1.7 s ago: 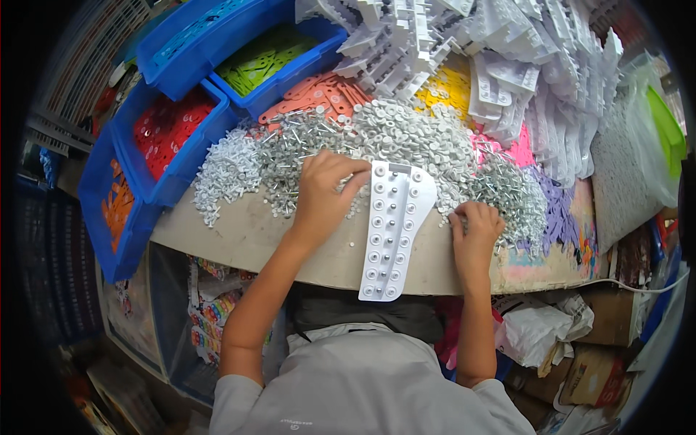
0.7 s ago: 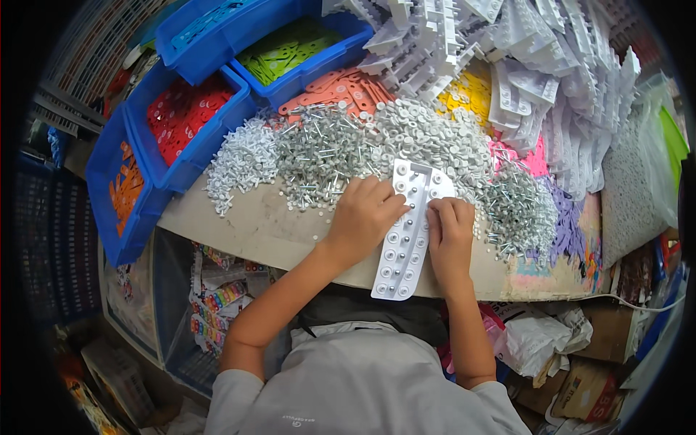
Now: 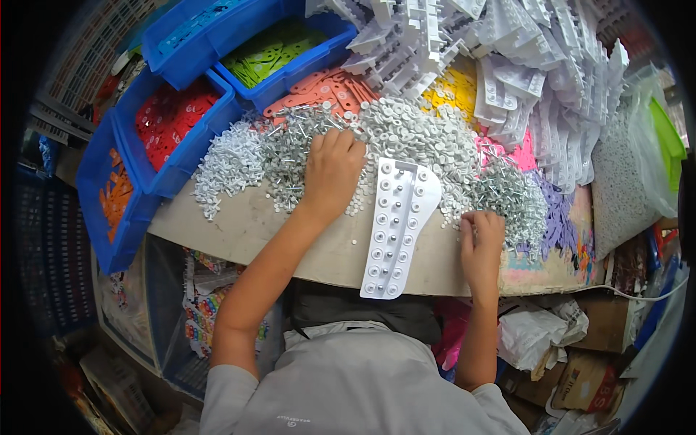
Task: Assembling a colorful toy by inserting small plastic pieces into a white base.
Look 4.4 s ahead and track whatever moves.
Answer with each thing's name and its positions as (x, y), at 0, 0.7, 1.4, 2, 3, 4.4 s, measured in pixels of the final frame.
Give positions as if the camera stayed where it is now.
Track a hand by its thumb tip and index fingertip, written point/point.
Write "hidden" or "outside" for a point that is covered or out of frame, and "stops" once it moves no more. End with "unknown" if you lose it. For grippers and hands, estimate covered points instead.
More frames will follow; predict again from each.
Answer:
left hand: (361, 160)/(360, 155) (377, 215)/(377, 209) (382, 224)/(380, 217) (368, 153)/(367, 145) (379, 237)/(380, 231) (361, 173)/(362, 164)
right hand: (465, 225)/(466, 221) (423, 228)/(422, 225) (414, 227)/(418, 220) (436, 226)/(437, 220) (417, 243)/(419, 237) (452, 220)/(452, 214)

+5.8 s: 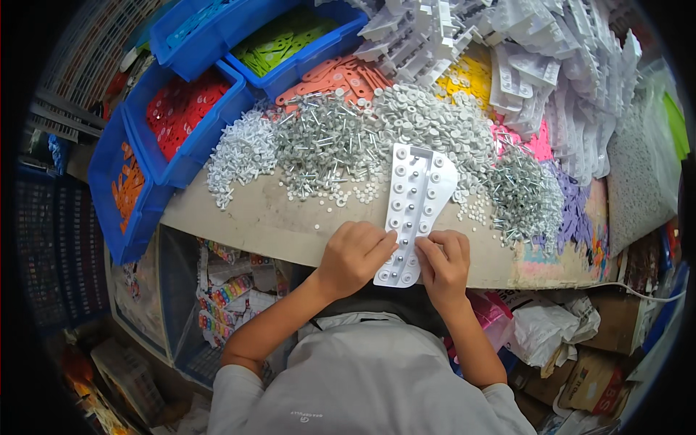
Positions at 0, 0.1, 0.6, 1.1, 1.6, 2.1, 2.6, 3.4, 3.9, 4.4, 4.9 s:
left hand: (392, 246)/(395, 238) (389, 241)/(391, 232) (376, 159)/(381, 159) (384, 218)/(384, 211) (387, 261)/(389, 255) (387, 223)/(386, 216) (385, 159)/(383, 154) (386, 278)/(381, 274) (389, 281)/(392, 271) (348, 237)/(343, 232) (346, 225)/(342, 212)
right hand: (421, 249)/(422, 241) (423, 248)/(423, 239) (460, 199)/(462, 195) (462, 223)/(465, 218) (415, 267)/(416, 260) (419, 262)/(421, 257) (465, 204)/(468, 199) (412, 282)/(412, 278) (413, 279)/(414, 274) (420, 275)/(422, 270) (212, 133)/(208, 128)

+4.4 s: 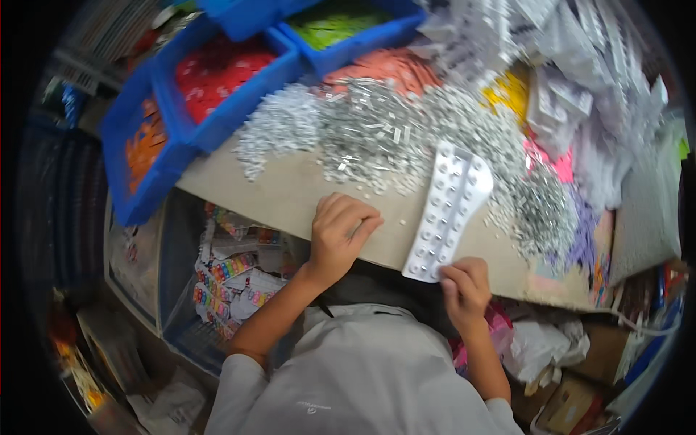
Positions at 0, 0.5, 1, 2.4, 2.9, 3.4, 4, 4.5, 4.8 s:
red xylophone bar: hidden hidden hidden (481, 199) (523, 202) (498, 210) (482, 212) (467, 186) (454, 179)
orange xylophone bar: hidden hidden hidden hidden hidden (155, 130) (288, 143) (406, 172) (425, 155)
left hand: (385, 228)/(381, 222) (382, 216)/(381, 203) (261, 206)/(258, 202) (155, 119)/(151, 127) (184, 135)/(171, 142) (163, 129)/(162, 130) (254, 154)/(256, 146) (394, 167)/(395, 165) (418, 146)/(420, 150)
right hand: (445, 276)/(448, 271) (265, 97)/(262, 91) (233, 122)/(240, 97) (496, 215)/(503, 207) (527, 212)/(525, 210) (506, 215)/(504, 215) (492, 214)/(489, 202) (481, 189)/(483, 188) (461, 180)/(467, 177)

